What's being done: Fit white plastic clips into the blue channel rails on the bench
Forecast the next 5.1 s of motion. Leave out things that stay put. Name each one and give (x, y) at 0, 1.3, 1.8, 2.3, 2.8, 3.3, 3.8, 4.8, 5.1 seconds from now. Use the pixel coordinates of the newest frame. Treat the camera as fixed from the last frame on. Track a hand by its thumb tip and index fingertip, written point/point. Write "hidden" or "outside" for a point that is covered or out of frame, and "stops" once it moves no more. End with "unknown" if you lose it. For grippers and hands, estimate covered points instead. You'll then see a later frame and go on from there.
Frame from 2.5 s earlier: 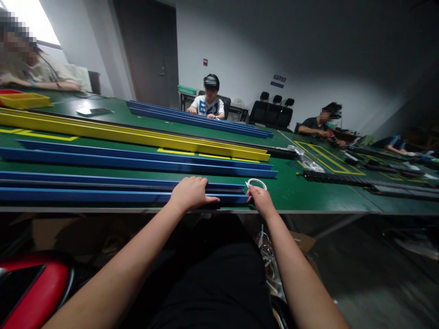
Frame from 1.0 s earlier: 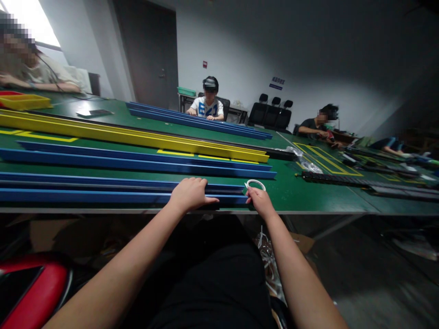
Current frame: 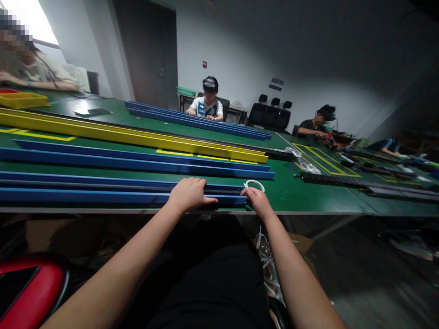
right hand: (248, 189)/(243, 195) (247, 188)/(241, 192) (247, 188)/(238, 191) (242, 187)/(234, 191) (227, 193)/(226, 197) (215, 197)/(223, 201) (209, 192)/(219, 201) (215, 192)/(222, 199) (215, 191)/(222, 199)

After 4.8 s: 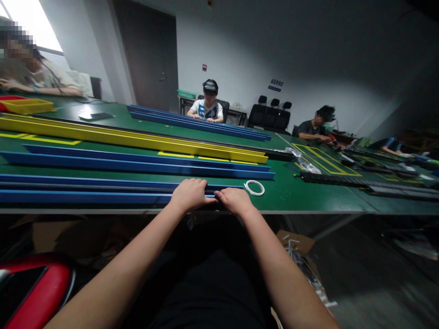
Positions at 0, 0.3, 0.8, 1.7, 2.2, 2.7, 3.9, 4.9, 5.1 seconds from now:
right hand: (215, 193)/(222, 199) (216, 192)/(222, 200) (219, 192)/(226, 200) (242, 193)/(240, 195) (241, 184)/(242, 191) (234, 175)/(234, 169) (237, 178)/(236, 170) (257, 191)/(262, 191) (257, 187)/(260, 188)

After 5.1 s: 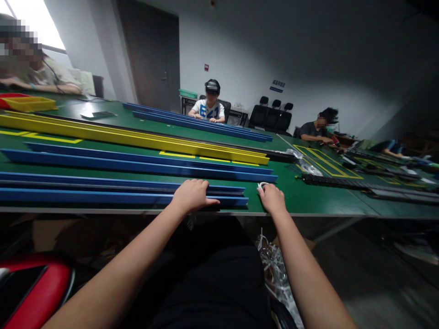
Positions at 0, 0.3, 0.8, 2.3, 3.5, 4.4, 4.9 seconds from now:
white tape roll: (264, 187) (256, 190) (256, 190) (255, 187) (228, 178) (257, 175) (247, 171)
long blue channel rail: (125, 191) (125, 191) (125, 191) (125, 191) (119, 193) (146, 188) (145, 186)
left hand: (219, 202)/(206, 190) (217, 201)/(209, 189) (200, 199)/(188, 187) (217, 203)/(202, 192) (187, 202)/(176, 189) (211, 198)/(210, 183) (187, 192)/(184, 177)
right hand: (259, 188)/(262, 190) (226, 191)/(228, 185) (221, 192)/(228, 190) (241, 192)/(241, 192) (234, 187)/(235, 184) (259, 182)/(259, 181) (246, 180)/(248, 179)

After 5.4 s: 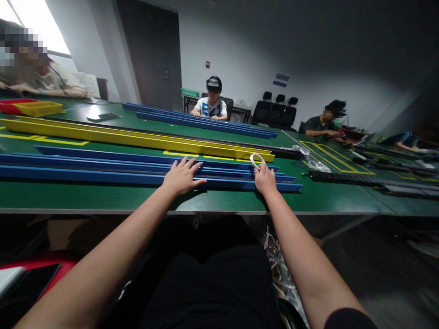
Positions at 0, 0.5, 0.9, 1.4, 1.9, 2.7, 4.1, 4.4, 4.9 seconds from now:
white tape roll: (257, 162) (253, 161) (252, 161) (251, 162) (255, 158) (274, 171) (271, 184) (246, 175) (246, 171)
long blue channel rail: (151, 175) (158, 166) (154, 164) stops
shorter blue channel rail: (152, 160) (152, 160) (164, 154) (164, 154) (163, 154) (167, 160) (167, 183) (166, 182) (171, 178)
left hand: (206, 181)/(203, 163) (208, 175)/(204, 161) (203, 162)/(197, 163) (202, 163)/(193, 165) (201, 162)/(194, 159) (191, 170)/(193, 169) (197, 192)/(194, 182) (192, 185)/(190, 170) (200, 184)/(195, 167)
right hand: (256, 170)/(257, 169) (254, 165)/(254, 166) (250, 166)/(252, 171) (246, 168)/(251, 171) (252, 165)/(254, 165) (270, 178)/(271, 178) (269, 191)/(266, 191) (246, 183)/(244, 178) (249, 178)/(247, 175)

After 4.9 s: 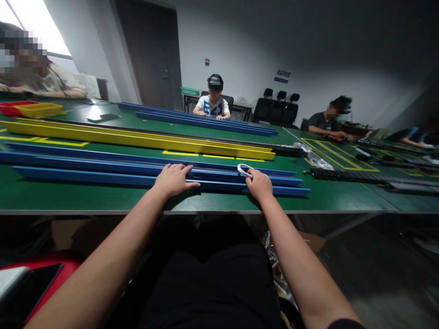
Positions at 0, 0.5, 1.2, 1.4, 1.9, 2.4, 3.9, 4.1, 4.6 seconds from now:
white tape roll: (246, 170) (252, 168) (255, 169) (256, 169) (257, 170) (252, 172) (251, 174) (220, 179) (261, 184)
shorter blue channel rail: (168, 178) (173, 178) (175, 176) (174, 176) (174, 176) (173, 178) (221, 188) (222, 189) (254, 192)
left hand: (199, 184)/(194, 166) (210, 182)/(200, 169) (211, 184)/(208, 165) (210, 184)/(208, 166) (209, 184)/(209, 167) (207, 187)/(208, 170) (230, 196)/(224, 175) (214, 194)/(204, 177) (254, 196)/(239, 182)
right hand: (249, 177)/(247, 173) (255, 174)/(253, 172) (258, 176)/(255, 171) (259, 177)/(255, 171) (258, 176)/(256, 171) (256, 177)/(254, 169) (259, 176)/(260, 178) (231, 180)/(233, 180) (269, 184)/(267, 184)

